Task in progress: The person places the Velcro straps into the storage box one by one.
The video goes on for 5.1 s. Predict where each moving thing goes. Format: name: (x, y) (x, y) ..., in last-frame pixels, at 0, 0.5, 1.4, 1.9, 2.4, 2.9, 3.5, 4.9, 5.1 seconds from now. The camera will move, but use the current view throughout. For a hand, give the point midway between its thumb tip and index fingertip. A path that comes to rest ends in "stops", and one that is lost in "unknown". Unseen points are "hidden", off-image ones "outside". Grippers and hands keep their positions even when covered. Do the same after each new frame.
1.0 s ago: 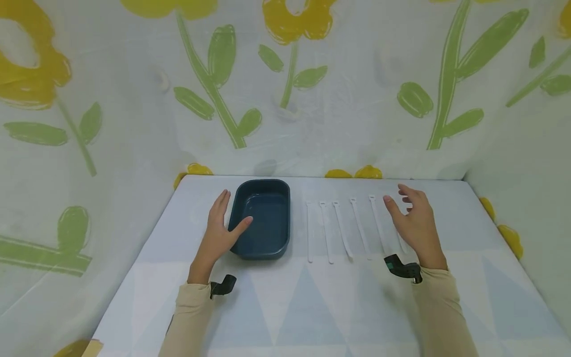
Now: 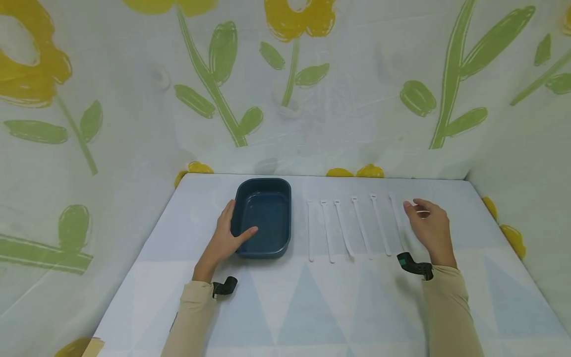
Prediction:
right hand: (411, 202) (410, 209) (403, 219) (402, 223) (401, 227) (400, 230) (401, 230) (394, 221) (393, 220)

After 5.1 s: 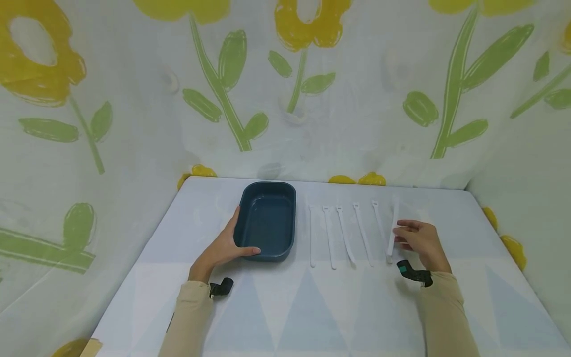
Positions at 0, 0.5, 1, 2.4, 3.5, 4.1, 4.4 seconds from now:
white Velcro strap: (393, 228) (387, 226) (373, 220) (351, 216) (333, 216) (325, 215) (320, 214)
right hand: (395, 227) (388, 223) (374, 220) (352, 215) (334, 215) (325, 214) (321, 214)

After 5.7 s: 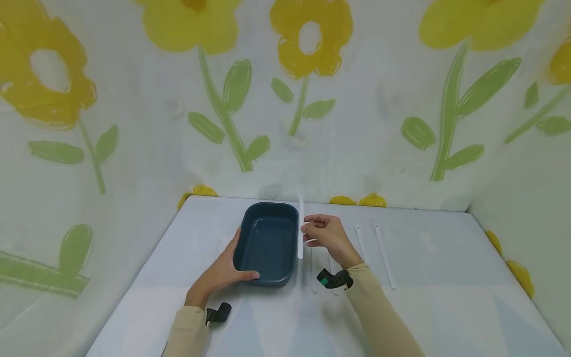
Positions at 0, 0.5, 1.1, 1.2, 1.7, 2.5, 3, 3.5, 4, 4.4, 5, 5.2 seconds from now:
white Velcro strap: (301, 225) (293, 224) (282, 224) (281, 224) (273, 224) (265, 227) (262, 230) (260, 232) (258, 233) (257, 234) stops
right hand: (301, 225) (293, 223) (281, 225) (280, 225) (272, 225) (263, 228) (260, 232) (258, 233) (257, 235) (255, 236) stops

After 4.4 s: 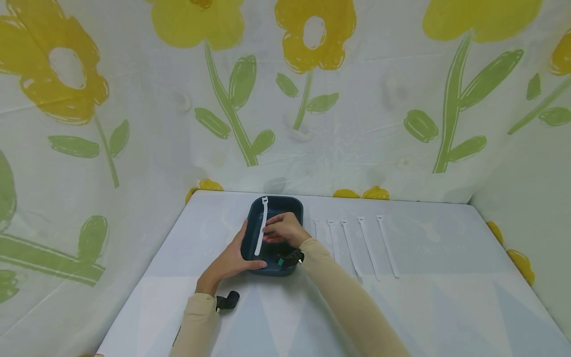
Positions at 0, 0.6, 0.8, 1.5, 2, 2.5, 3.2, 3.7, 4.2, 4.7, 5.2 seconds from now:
white Velcro strap: (263, 226) (262, 230) (262, 230) (259, 232) stops
right hand: (261, 229) (260, 232) (260, 233) (258, 235) (258, 237) (257, 238) (256, 239) (256, 240) (256, 241) (256, 241) (260, 234)

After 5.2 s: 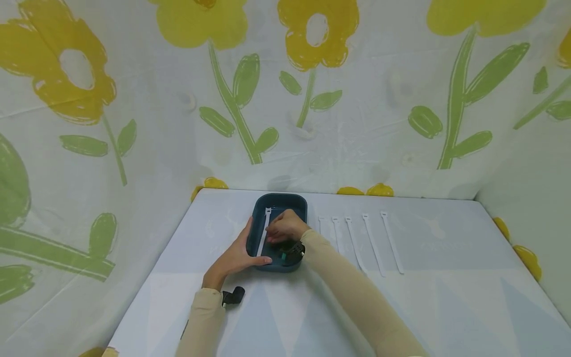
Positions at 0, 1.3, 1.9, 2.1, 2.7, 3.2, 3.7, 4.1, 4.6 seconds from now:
right hand: (265, 231) (320, 202) (355, 201) (365, 202) (388, 205) (394, 210) (395, 216) (397, 221) (395, 226)

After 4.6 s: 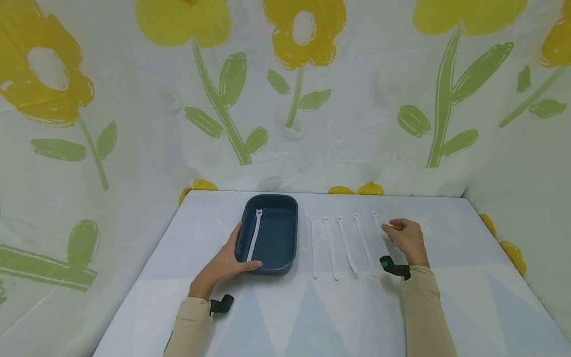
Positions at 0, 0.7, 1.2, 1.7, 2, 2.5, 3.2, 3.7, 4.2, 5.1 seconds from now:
white Velcro strap: (383, 243) (383, 243) (382, 242) (381, 243) (381, 243) (382, 242) (381, 240) (380, 238) (380, 235) (373, 233)
right hand: (385, 225) (382, 232) (381, 236) (381, 239) (382, 240) (383, 240) (381, 237) (381, 234) (380, 230) (375, 225)

